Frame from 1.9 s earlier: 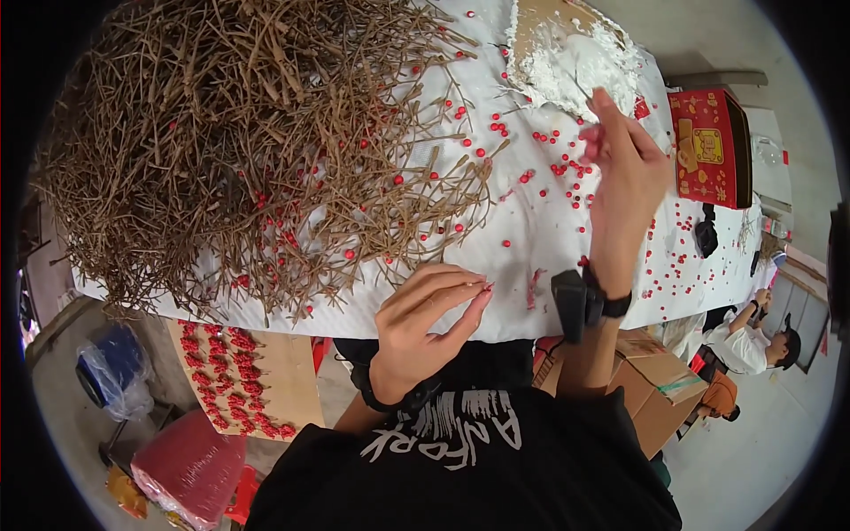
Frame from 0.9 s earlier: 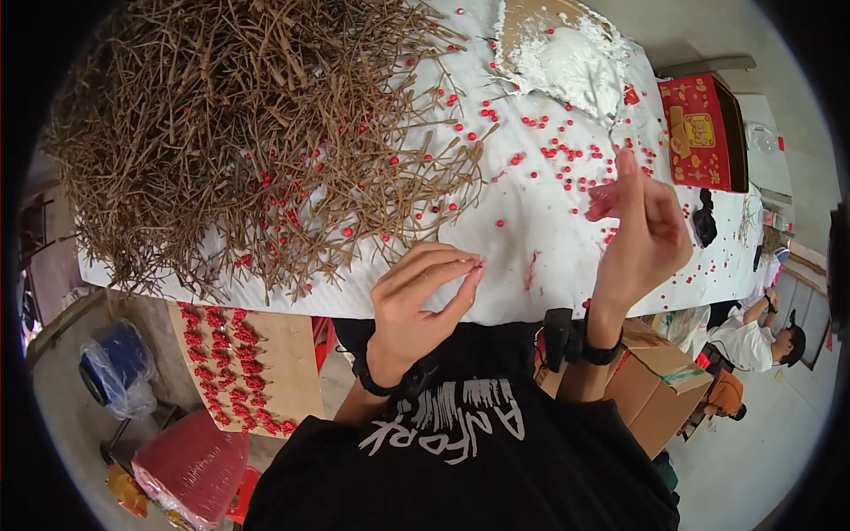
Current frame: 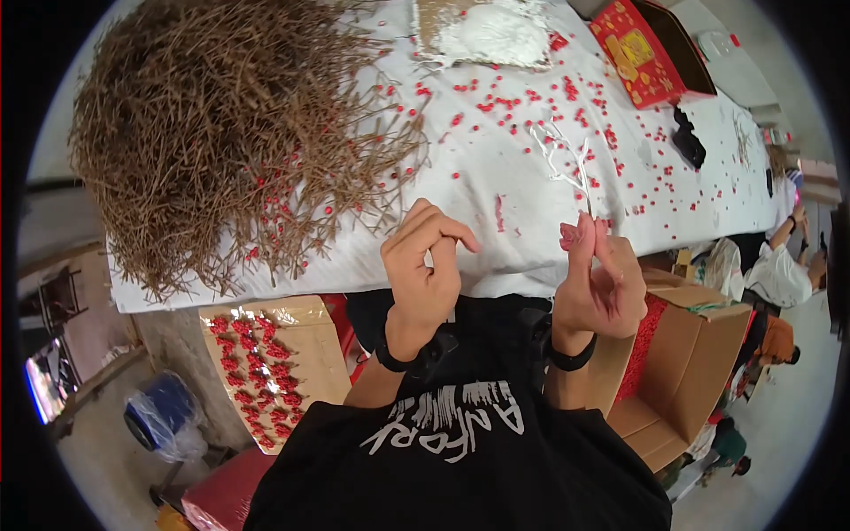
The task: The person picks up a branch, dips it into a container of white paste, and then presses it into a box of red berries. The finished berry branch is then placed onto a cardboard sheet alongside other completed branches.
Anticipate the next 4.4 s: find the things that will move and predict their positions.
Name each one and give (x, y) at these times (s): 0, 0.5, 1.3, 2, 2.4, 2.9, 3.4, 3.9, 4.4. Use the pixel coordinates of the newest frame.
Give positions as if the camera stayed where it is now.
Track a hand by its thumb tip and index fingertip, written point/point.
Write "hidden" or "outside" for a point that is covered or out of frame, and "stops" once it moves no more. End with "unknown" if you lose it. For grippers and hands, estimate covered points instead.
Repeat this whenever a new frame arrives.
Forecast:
small forked branch: (566, 159) (664, 250) (701, 339) (683, 335) (668, 352) (663, 328) (664, 327) (665, 327) (655, 317)
small white bowl: hidden hidden (649, 358) (649, 358) (604, 347) (592, 349) (677, 347) (645, 361) (617, 372)
left hand: (450, 235)/(471, 228) (636, 291)/(653, 290) (689, 362)/(685, 362) (672, 355)/(668, 356) (660, 343)/(661, 338) (651, 325)/(650, 318) (645, 323)/(639, 317) (653, 327)/(647, 322) (645, 320)/(640, 316)
right hand: (584, 217)/(595, 225) (650, 291)/(671, 304) (694, 366)/(696, 373) (666, 386)/(675, 384) (608, 348)/(611, 349) (606, 343)/(606, 329) (680, 364)/(697, 351) (616, 338)/(618, 329) (626, 367)/(634, 352)

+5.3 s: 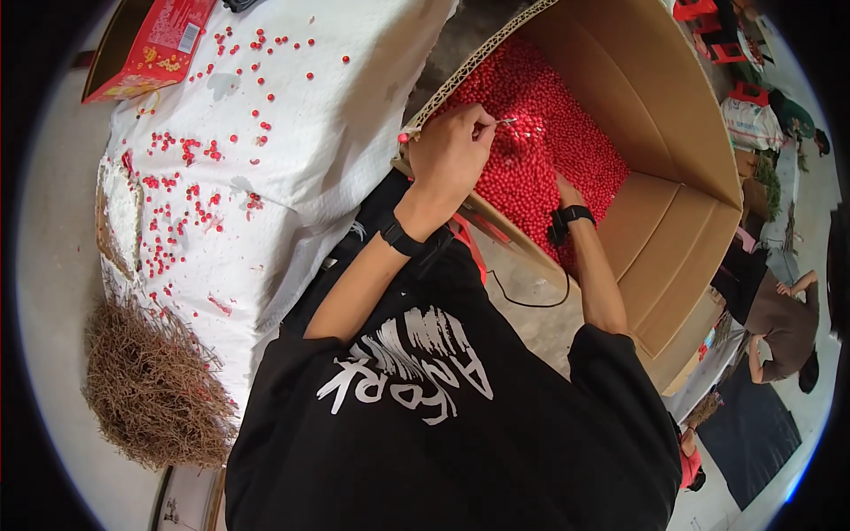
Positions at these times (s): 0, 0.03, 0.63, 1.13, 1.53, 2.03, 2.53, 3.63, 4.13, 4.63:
small forked branch: (523, 127) (512, 126) (508, 112) (503, 101) (494, 102) (500, 103) (507, 108) (518, 119) (516, 111) (514, 104)
small white bowl: (563, 127) (563, 125) (562, 91) (559, 132) (556, 159) (553, 105) hidden hidden (581, 133) (557, 108)
left hand: (495, 126)/(486, 126) (487, 125)/(478, 126) (472, 124)/(466, 123) (484, 126)/(476, 123) stops
right hand: (541, 172)/(544, 162) (539, 170)/(541, 158) (584, 100)/(580, 70) (531, 139)/(524, 124) (556, 146)/(543, 131) (576, 94)/(578, 80) (532, 160)/(524, 150) (526, 154)/(524, 135) (579, 134)/(591, 105) (554, 112)/(561, 94)

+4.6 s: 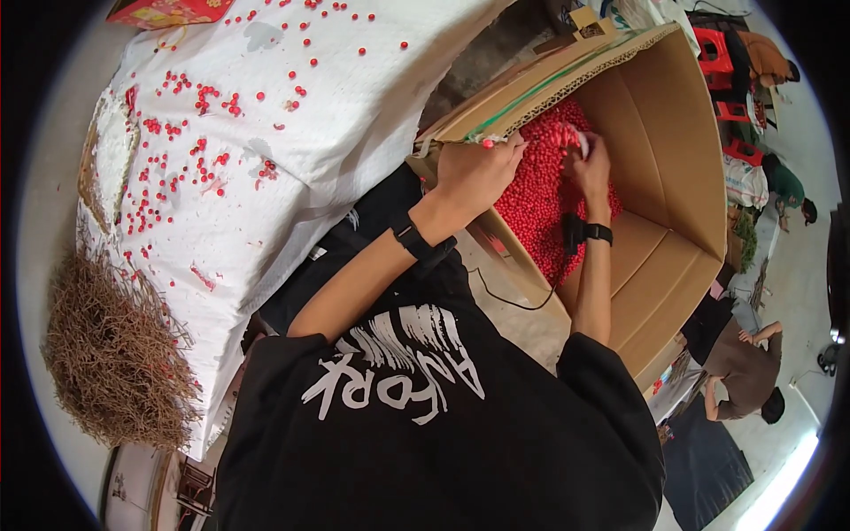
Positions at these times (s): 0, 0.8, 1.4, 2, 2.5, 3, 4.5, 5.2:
small forked branch: (555, 135) (552, 137) (550, 139) (527, 147) (549, 137) (538, 119) hidden (531, 116)
small white bowl: (578, 146) (601, 153) (600, 164) (598, 176) (564, 149) hidden (603, 147) (606, 132)
right hand: (575, 149)/(586, 134) (597, 152)/(601, 142) (541, 176)/(551, 157) (594, 178)/(606, 158) (559, 156)/(568, 138) (554, 198)/(546, 173) (606, 151)/(626, 140) (536, 190)/(529, 167)

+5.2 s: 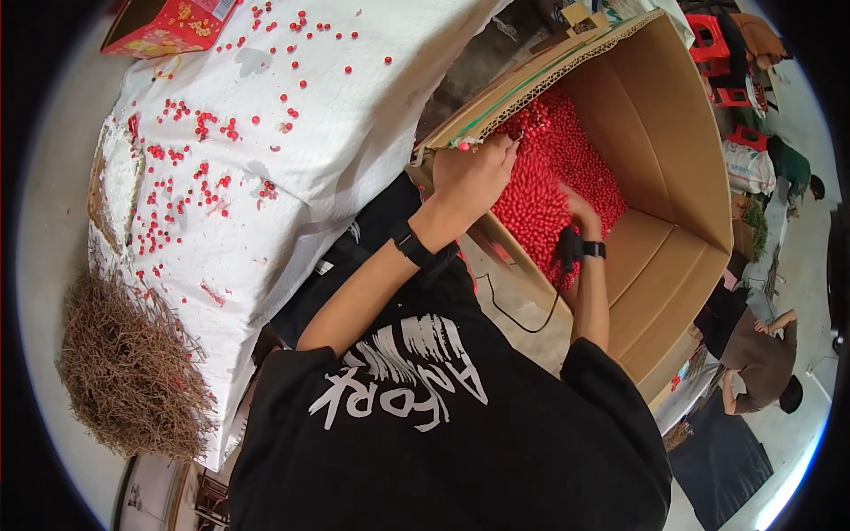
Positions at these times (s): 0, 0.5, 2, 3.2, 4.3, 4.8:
small forked branch: (534, 122) hidden (569, 167) (372, 339) (380, 431) (388, 427)
small white bowl: (610, 135) (611, 125) (552, 189) hidden hidden hidden
left hand: (515, 150)/(507, 147) (516, 152)/(506, 154) (527, 188)/(524, 181) (414, 292)/(407, 279) (384, 411)/(389, 404) (393, 410)/(399, 404)
right hand: (545, 196)/(538, 173) (620, 128)/(640, 118) (562, 201)/(555, 180) (604, 191)/(631, 140) (212, 404)/(229, 383) (245, 415)/(255, 396)

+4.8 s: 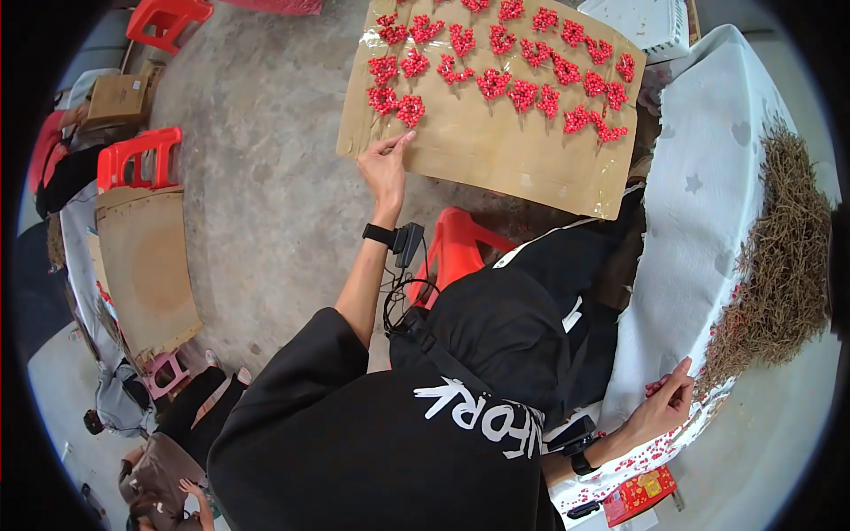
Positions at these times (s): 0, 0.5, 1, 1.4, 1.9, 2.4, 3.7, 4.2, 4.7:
small forked branch: hidden hidden hidden hidden (748, 332) (708, 411) (687, 440) (682, 428) (695, 443)
left hand: (411, 133)/(401, 137) (407, 134)/(393, 138) (664, 273)/(667, 261) (743, 327)/(753, 323) (755, 320)/(762, 316) (713, 400)/(716, 400) (695, 373)/(698, 368) (696, 366)/(695, 363) (699, 363)/(696, 362)
right hand: (690, 361)/(663, 388) (686, 355)/(661, 381) (670, 452)/(641, 458) (637, 468)/(619, 473) (632, 463)/(614, 465) (683, 434)/(698, 434) (674, 460)/(676, 460) (672, 445)/(672, 446) (685, 460)/(686, 460)

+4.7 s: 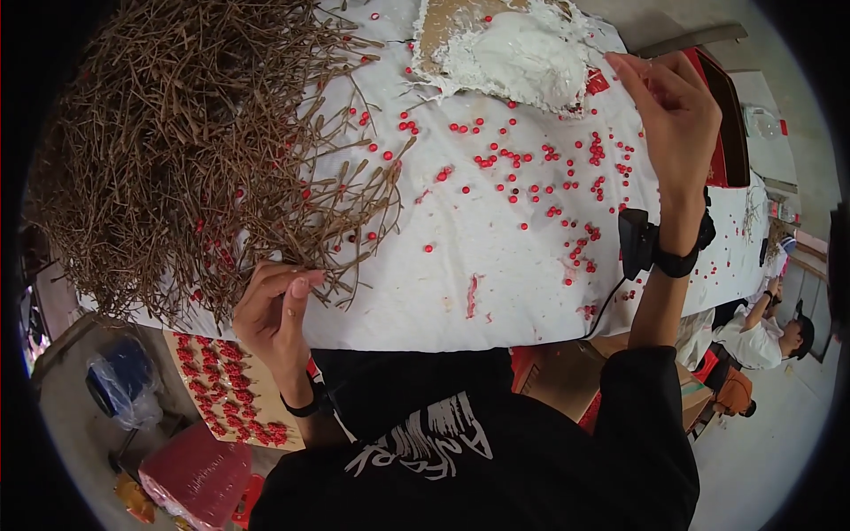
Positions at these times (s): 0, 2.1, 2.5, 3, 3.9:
small forked branch: (571, 42) (571, 73) (556, 83) (557, 77) (523, 33)
right hand: (618, 69)/(619, 60) (608, 104)/(615, 93) (603, 101)/(603, 103) (608, 96)/(604, 103) (583, 57)/(565, 53)

